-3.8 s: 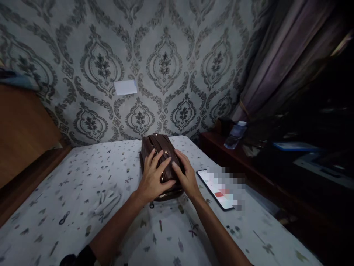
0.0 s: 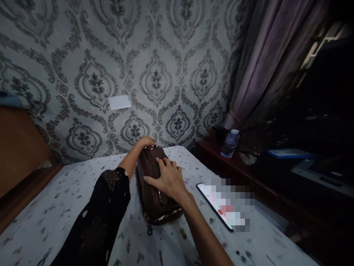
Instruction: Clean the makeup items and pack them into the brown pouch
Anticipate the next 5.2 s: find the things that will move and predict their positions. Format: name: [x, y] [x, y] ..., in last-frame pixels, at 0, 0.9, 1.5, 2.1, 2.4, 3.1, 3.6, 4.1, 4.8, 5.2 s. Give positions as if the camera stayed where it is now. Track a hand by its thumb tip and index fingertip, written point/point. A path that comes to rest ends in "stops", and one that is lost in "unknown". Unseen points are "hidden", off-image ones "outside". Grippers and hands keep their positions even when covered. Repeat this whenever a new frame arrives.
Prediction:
left hand: [157, 138]/[155, 139] [154, 137]/[152, 140] [143, 142]/[143, 145] [150, 144]/[151, 144] [158, 142]/[157, 144] [158, 142]/[157, 146] [145, 147]/[143, 150] [145, 149]/[144, 153] [158, 146]/[160, 146] [159, 146]/[158, 149]
right hand: [145, 176]/[157, 159] [145, 177]/[157, 159] [144, 176]/[156, 158] [144, 176]/[152, 160] [145, 184]/[153, 163] [146, 187]/[154, 165] [149, 189]/[154, 171] [148, 189]/[154, 172] [161, 185]/[165, 174] [161, 184]/[165, 172]

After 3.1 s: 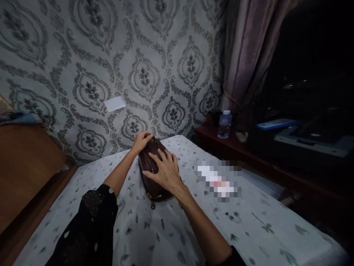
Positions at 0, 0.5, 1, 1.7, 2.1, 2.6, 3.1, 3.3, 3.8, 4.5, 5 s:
left hand: [152, 134]/[152, 138] [143, 140]/[141, 143] [142, 141]/[142, 145] [153, 137]/[155, 137] [153, 137]/[153, 140] [154, 139]/[154, 143] [144, 144]/[141, 147] [145, 147]/[142, 149] unknown
right hand: [144, 171]/[150, 153] [146, 172]/[150, 158] [146, 172]/[150, 158] [156, 168]/[159, 159] [157, 167]/[159, 157] [159, 166]/[158, 158] [151, 171]/[160, 158] [152, 171]/[160, 158] [152, 170]/[160, 157] [161, 170]/[167, 160] [162, 169]/[164, 157]

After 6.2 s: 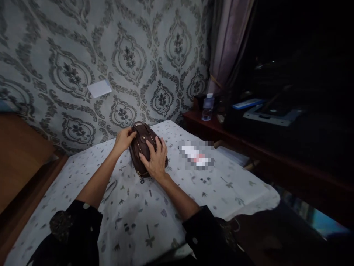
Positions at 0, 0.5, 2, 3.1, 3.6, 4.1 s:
right hand: [142, 152]/[146, 141] [142, 152]/[146, 141] [142, 152]/[146, 141] [149, 153]/[152, 142] stops

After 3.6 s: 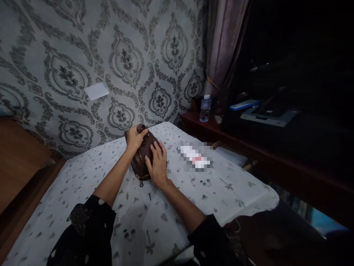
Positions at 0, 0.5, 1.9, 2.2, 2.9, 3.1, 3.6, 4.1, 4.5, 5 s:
right hand: [147, 156]/[149, 145] [147, 156]/[149, 144] [145, 157]/[143, 146] [146, 157]/[146, 146] [150, 157]/[149, 149] [150, 156]/[149, 149] [148, 155]/[151, 147] [149, 157]/[151, 148] [147, 160]/[154, 149] [146, 159]/[154, 149]

